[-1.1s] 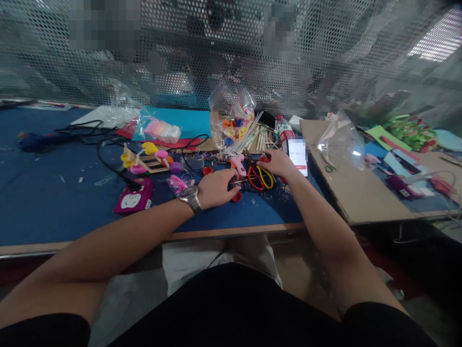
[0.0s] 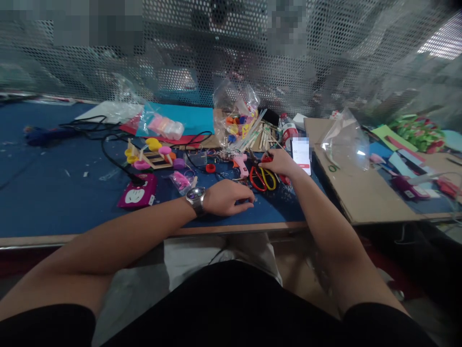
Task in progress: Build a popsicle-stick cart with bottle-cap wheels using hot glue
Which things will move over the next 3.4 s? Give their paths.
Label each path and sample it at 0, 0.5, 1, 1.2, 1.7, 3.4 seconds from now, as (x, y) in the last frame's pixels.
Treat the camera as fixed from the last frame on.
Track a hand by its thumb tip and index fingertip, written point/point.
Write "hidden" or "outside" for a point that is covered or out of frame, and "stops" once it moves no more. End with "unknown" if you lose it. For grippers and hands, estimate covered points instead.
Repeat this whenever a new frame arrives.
red bottle cap: (266, 159) (266, 158) (251, 168) (250, 169) (248, 168) (237, 166)
left hand: (251, 206)/(251, 206) (250, 201)/(247, 201) (245, 170)/(242, 166) (247, 170)/(240, 166) (248, 169)/(238, 164) (247, 169)/(244, 163)
right hand: (258, 164)/(263, 162) (258, 163)/(262, 160) (247, 171)/(246, 166) (241, 175)/(243, 167) (240, 172)/(246, 167) (241, 171)/(244, 174)

